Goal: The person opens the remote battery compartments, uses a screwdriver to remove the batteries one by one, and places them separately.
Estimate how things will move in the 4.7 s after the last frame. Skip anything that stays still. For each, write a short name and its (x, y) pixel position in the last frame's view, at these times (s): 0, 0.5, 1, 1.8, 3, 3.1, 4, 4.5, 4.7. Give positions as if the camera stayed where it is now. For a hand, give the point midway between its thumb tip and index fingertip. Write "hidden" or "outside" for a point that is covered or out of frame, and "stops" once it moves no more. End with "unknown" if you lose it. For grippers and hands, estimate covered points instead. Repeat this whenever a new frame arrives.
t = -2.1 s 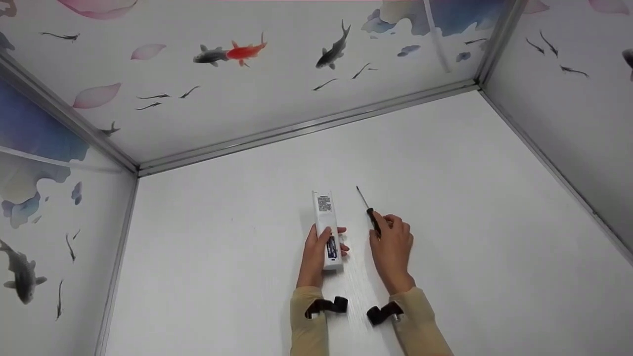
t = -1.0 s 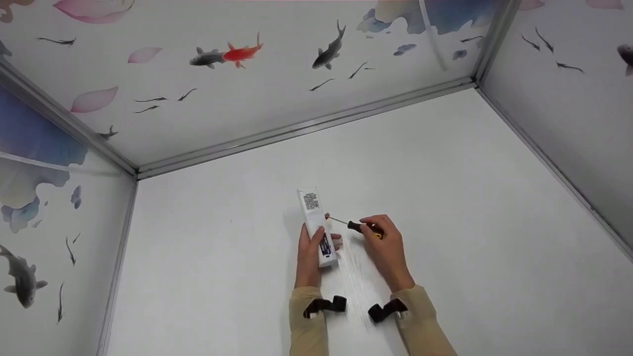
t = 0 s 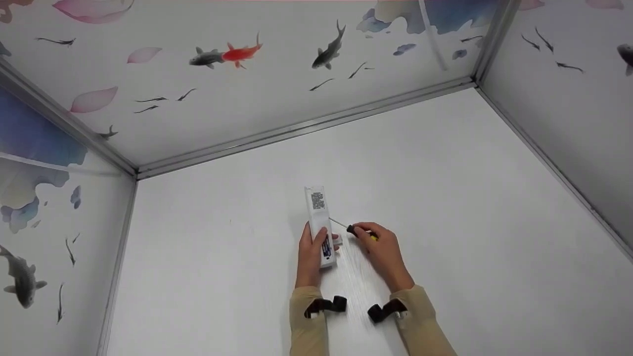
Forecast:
white remote control: (320, 225) (315, 226) (298, 224) (284, 215) (294, 213) (288, 213) (281, 215) stops
black and yellow screwdriver: (353, 230) (350, 231) (341, 238) (337, 241) stops
dark blue battery: (328, 246) (323, 245) (311, 240) (300, 226) hidden hidden (297, 225) stops
left hand: (327, 223) (320, 222) (300, 220) (298, 220) (307, 221) stops
right hand: (359, 229) (353, 232) (345, 241) (343, 244) stops

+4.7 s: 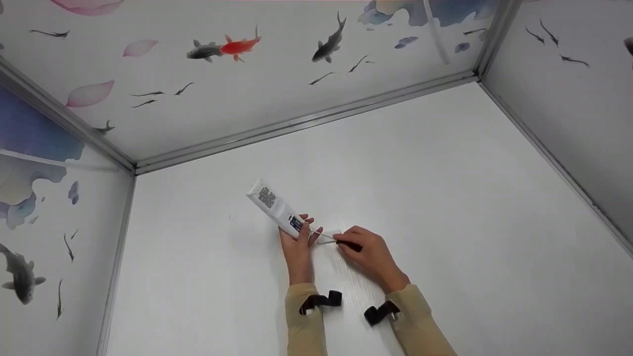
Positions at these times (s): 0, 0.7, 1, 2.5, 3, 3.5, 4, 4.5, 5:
white remote control: (281, 212) (281, 213) (278, 214) (283, 212) (278, 212) (281, 214) (285, 214) (298, 212) (311, 212)
black and yellow screwdriver: (335, 239) (333, 236) (332, 237) (339, 227) (334, 226) (334, 234) (337, 230) (340, 228) (344, 220)
dark blue battery: (298, 222) (298, 221) (294, 222) (299, 221) (296, 221) (296, 222) (296, 221) (311, 232) (318, 236)
left hand: (306, 219) (307, 219) (303, 219) (310, 218) (306, 218) (305, 219) (305, 219) (313, 219) (322, 221)
right hand: (342, 241) (336, 237) (335, 239) (345, 229) (340, 229) (338, 234) (340, 233) (346, 230) (351, 222)

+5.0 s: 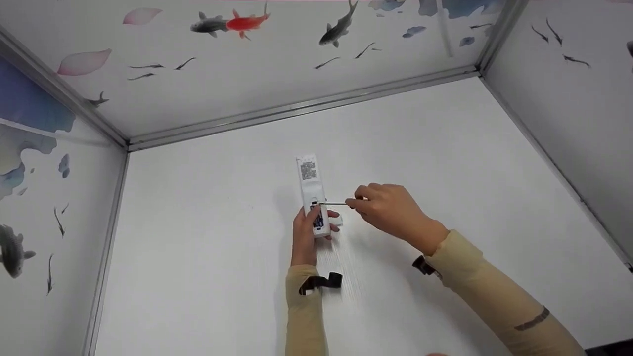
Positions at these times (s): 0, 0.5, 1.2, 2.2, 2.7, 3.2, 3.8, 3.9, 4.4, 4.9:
white remote control: (314, 196) (335, 203) (340, 203) (339, 201) (339, 202) (333, 201) (326, 198) (324, 198) (317, 196) (316, 196)
black and yellow screwdriver: (349, 204) (351, 210) hidden hidden (352, 207) (353, 203) (358, 198) (359, 196) (368, 190) (370, 196)
dark blue battery: (320, 220) (335, 225) hidden hidden (337, 224) (331, 225) (327, 221) (326, 221) (322, 219) (321, 218)
left hand: (325, 205) (343, 213) (348, 212) (347, 213) (346, 212) (340, 211) (336, 210) (333, 209) (329, 207) (327, 206)
right hand: (357, 206) (367, 210) (362, 220) (363, 216) (369, 207) (365, 204) (366, 202) (366, 200) (372, 193) (373, 200)

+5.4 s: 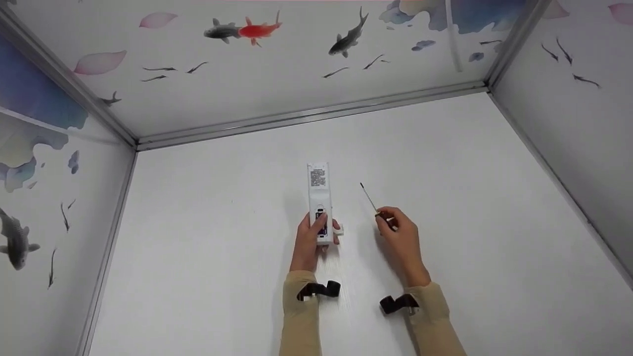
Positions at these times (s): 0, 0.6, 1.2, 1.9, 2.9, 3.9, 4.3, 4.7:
white remote control: (320, 204) (322, 204) (324, 205) (325, 206) (326, 205) (330, 206) (331, 206) (339, 208)
dark blue battery: (324, 225) (326, 227) (328, 228) (329, 228) (329, 228) (332, 227) (334, 228) (340, 227)
left hand: (331, 213) (333, 215) (335, 216) (336, 216) (336, 216) (339, 216) (340, 216) (345, 219)
right hand: (380, 215) (384, 219) (382, 222) (380, 222) (387, 216) (343, 233) stops

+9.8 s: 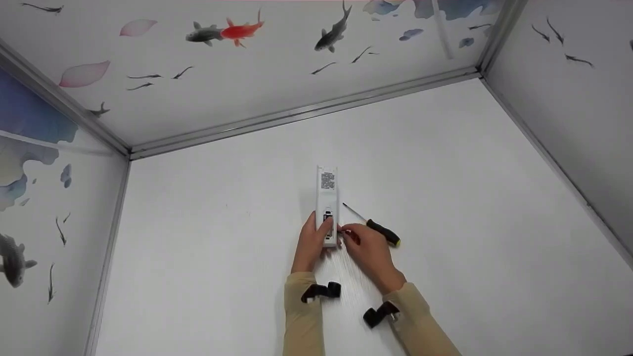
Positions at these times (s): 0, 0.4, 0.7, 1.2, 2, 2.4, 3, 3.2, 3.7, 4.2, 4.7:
white remote control: (327, 206) (327, 207) (327, 207) (327, 207) (328, 207) (327, 207) (327, 207) (327, 206) (325, 206) (318, 203) (311, 198)
black and yellow screwdriver: (372, 224) (372, 224) (372, 224) (372, 224) (371, 225) (369, 229) (369, 226) (369, 219) (352, 240) (344, 245) (344, 245)

